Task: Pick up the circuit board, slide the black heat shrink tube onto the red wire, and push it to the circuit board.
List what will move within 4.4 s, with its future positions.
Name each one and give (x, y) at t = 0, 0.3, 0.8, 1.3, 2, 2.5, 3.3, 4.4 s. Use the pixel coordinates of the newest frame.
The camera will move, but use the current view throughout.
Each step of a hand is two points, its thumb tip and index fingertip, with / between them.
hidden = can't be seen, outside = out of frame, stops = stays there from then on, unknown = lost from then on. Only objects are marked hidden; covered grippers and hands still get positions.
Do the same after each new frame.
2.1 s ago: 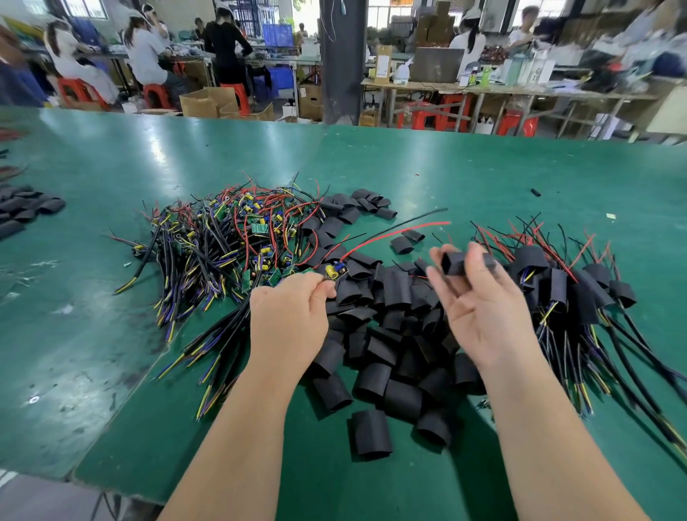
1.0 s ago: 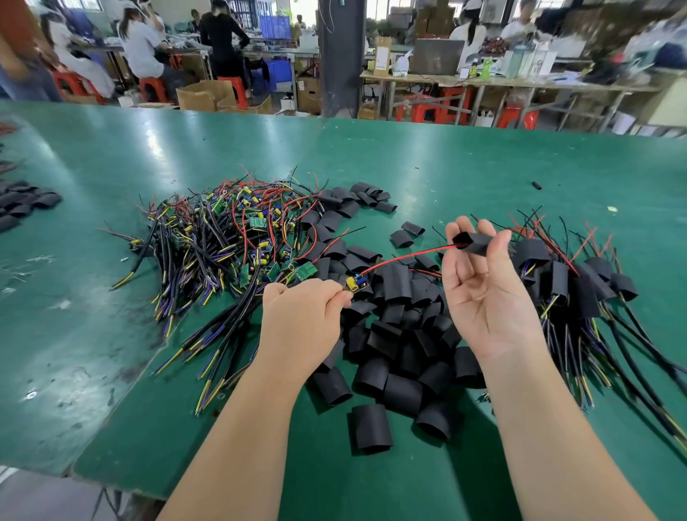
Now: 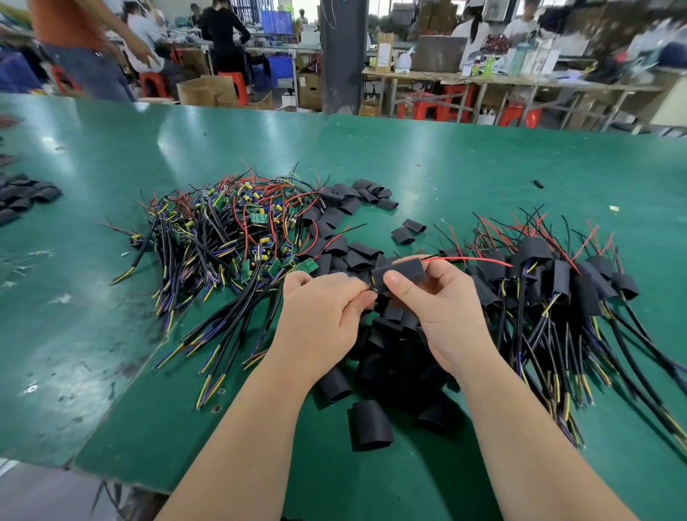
black heat shrink tube: (399, 274) (400, 274) (395, 278) (391, 273) (487, 280) (565, 286) stops
small circuit board with wires: hidden hidden hidden hidden hidden (273, 233) (371, 283) (319, 234)
left hand: (366, 287)/(363, 307) (369, 287)/(364, 306) (377, 295)/(355, 262) (391, 313)/(362, 260) (283, 289)/(271, 266) (261, 258)/(258, 260) (346, 278)/(349, 290) (308, 252)/(315, 255)
right hand: (389, 278)/(390, 269) (382, 271)/(390, 270) (380, 280)/(380, 266) (380, 280)/(392, 250) (535, 241)/(557, 215) (422, 279)/(408, 270) (366, 286)/(359, 258) (346, 304)/(343, 282)

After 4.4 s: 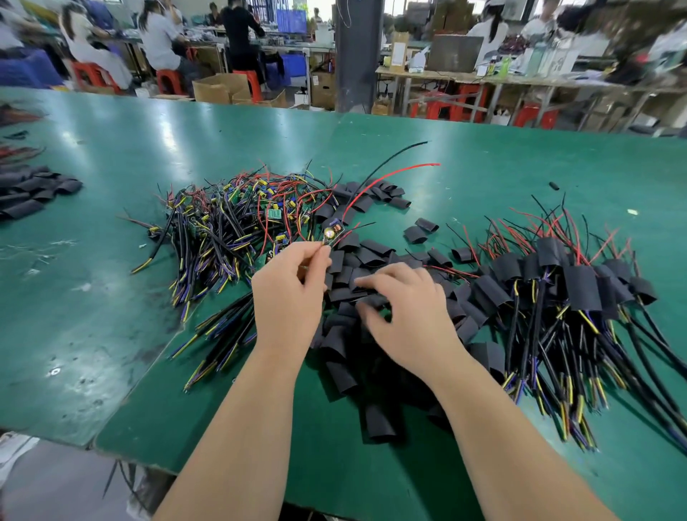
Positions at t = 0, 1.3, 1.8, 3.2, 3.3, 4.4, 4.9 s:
small circuit board with wires: (334, 229) (336, 231) (357, 247) (363, 245) (362, 245) (392, 275) (397, 267)
black heat shrink tube: hidden (397, 278) (450, 244) (501, 222) (504, 221) (485, 237) (429, 257)
left hand: (322, 247)/(329, 250) (322, 247)/(328, 248) (338, 259)/(347, 263) (346, 260)/(349, 261) (345, 258)/(350, 259) (370, 283)/(375, 279) (373, 277)/(377, 273)
right hand: (359, 300)/(355, 278) (399, 278)/(405, 274) (455, 238)/(464, 225) (519, 234)/(512, 232) (520, 234)/(513, 233) (499, 234)/(499, 230) (432, 258)/(424, 244)

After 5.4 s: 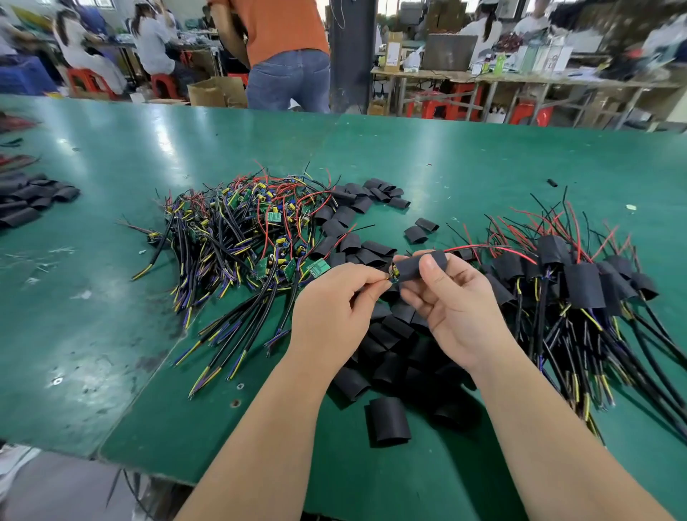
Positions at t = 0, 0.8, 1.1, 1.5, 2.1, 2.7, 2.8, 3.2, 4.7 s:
small circuit board with wires: (398, 271) (495, 230) (576, 224) hidden hidden hidden hidden hidden hidden
black heat shrink tube: (421, 265) (502, 227) (579, 220) (589, 312) stops
small circuit board with wires: hidden hidden hidden hidden hidden hidden (305, 247) (410, 268) (359, 264)
left hand: (380, 279)/(384, 278) (349, 257)/(357, 265) (297, 287)/(286, 257) (293, 294)/(289, 266) (289, 294)/(288, 270) (277, 275)/(277, 254) (282, 270)/(286, 244) (340, 274)/(365, 257) (335, 264)/(340, 271)
right hand: (425, 260)/(412, 260) (493, 235)/(496, 241) (568, 231)/(577, 217) (480, 280)/(464, 271) (486, 302)/(492, 270) (483, 270)/(486, 248) (481, 262)/(469, 251) (423, 263)/(410, 247) (364, 325)/(357, 291)

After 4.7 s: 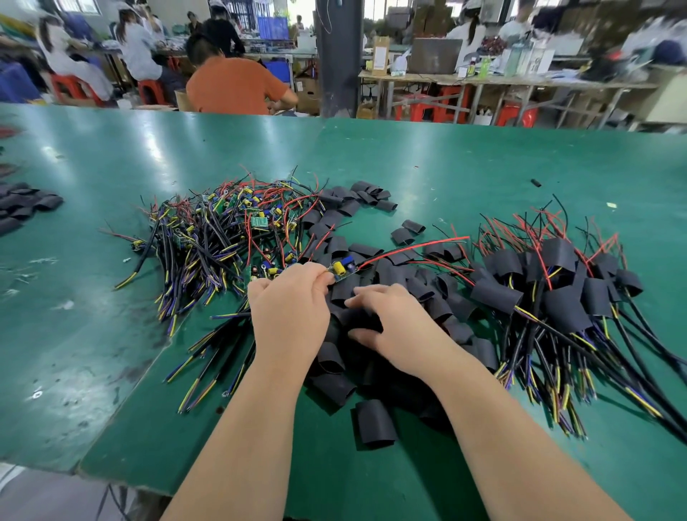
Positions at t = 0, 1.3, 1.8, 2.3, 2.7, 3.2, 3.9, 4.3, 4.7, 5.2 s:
small circuit board with wires: (343, 267) (345, 263) (349, 270) (374, 278) (370, 280) (370, 279) (372, 284) (504, 220) (529, 212) hidden
black heat shrink tube: hidden (476, 238) (474, 237) (409, 267) (405, 270) (392, 276) (378, 281) (504, 216) (526, 209) (510, 244)
left hand: (320, 268)/(325, 275) (321, 268)/(328, 273) (328, 271)/(334, 278) (351, 279)/(358, 286) (347, 276)/(355, 288) (353, 278)/(361, 289) (354, 283)/(355, 285) (292, 248)/(317, 266) (292, 289)/(287, 278) (284, 290)/(280, 275)
right hand: (351, 328)/(344, 295) (498, 235)/(472, 233) (494, 232)/(483, 227) (402, 271)/(408, 252) (395, 280)/(405, 258) (387, 277)/(388, 270) (368, 290)/(382, 247) (504, 224)/(501, 229) (551, 206)/(553, 213) (437, 278)/(434, 262)

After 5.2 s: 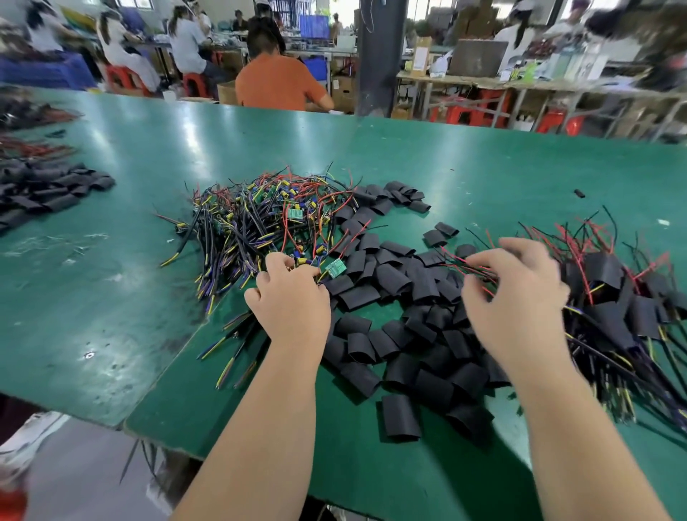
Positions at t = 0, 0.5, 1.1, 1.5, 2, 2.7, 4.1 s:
black heat shrink tube: (557, 249) (540, 279) stops
small circuit board with wires: hidden (335, 210) (415, 282) (416, 281) (413, 280) (408, 274) (375, 256)
left hand: (315, 281)/(312, 267) (298, 246)/(299, 247) (398, 284)/(398, 276) (396, 278)/(401, 274) (397, 289)/(400, 273) (390, 279)/(391, 279) (354, 261)/(356, 264)
right hand: (471, 282)/(469, 265) (430, 301)/(413, 295) (427, 271)/(428, 271) (427, 281)/(431, 275) (422, 291)/(422, 273) (418, 288)/(421, 266) (492, 248)/(503, 261)

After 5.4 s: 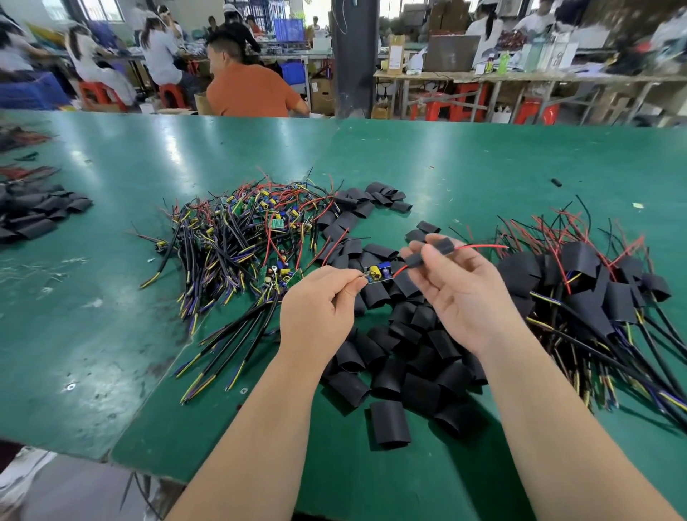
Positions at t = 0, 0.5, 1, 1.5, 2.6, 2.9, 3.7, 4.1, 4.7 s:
small circuit board with wires: (379, 272) (378, 269) (382, 280) (388, 283) (510, 218) hidden hidden hidden hidden
black heat shrink tube: (429, 252) (413, 263) (400, 272) (392, 279) (512, 215) (504, 277) (513, 287) (513, 287) hidden
small circuit board with wires: hidden hidden hidden hidden hidden hidden (358, 265) (408, 265) (472, 240)
left hand: (356, 275)/(358, 273) (355, 274)/(358, 272) (372, 283)/(374, 279) (372, 293)/(383, 298) (304, 290)/(299, 267) (305, 290)/(297, 278) (319, 258)/(325, 256) (341, 302)/(354, 279) (307, 254)/(333, 254)
right hand: (426, 251)/(428, 239) (416, 260)/(411, 258) (407, 262)/(396, 268) (388, 273)/(387, 260) (516, 222)/(546, 222) (514, 279)/(517, 250) (372, 294)/(367, 274) (410, 265)/(420, 249) (495, 222)/(477, 230)

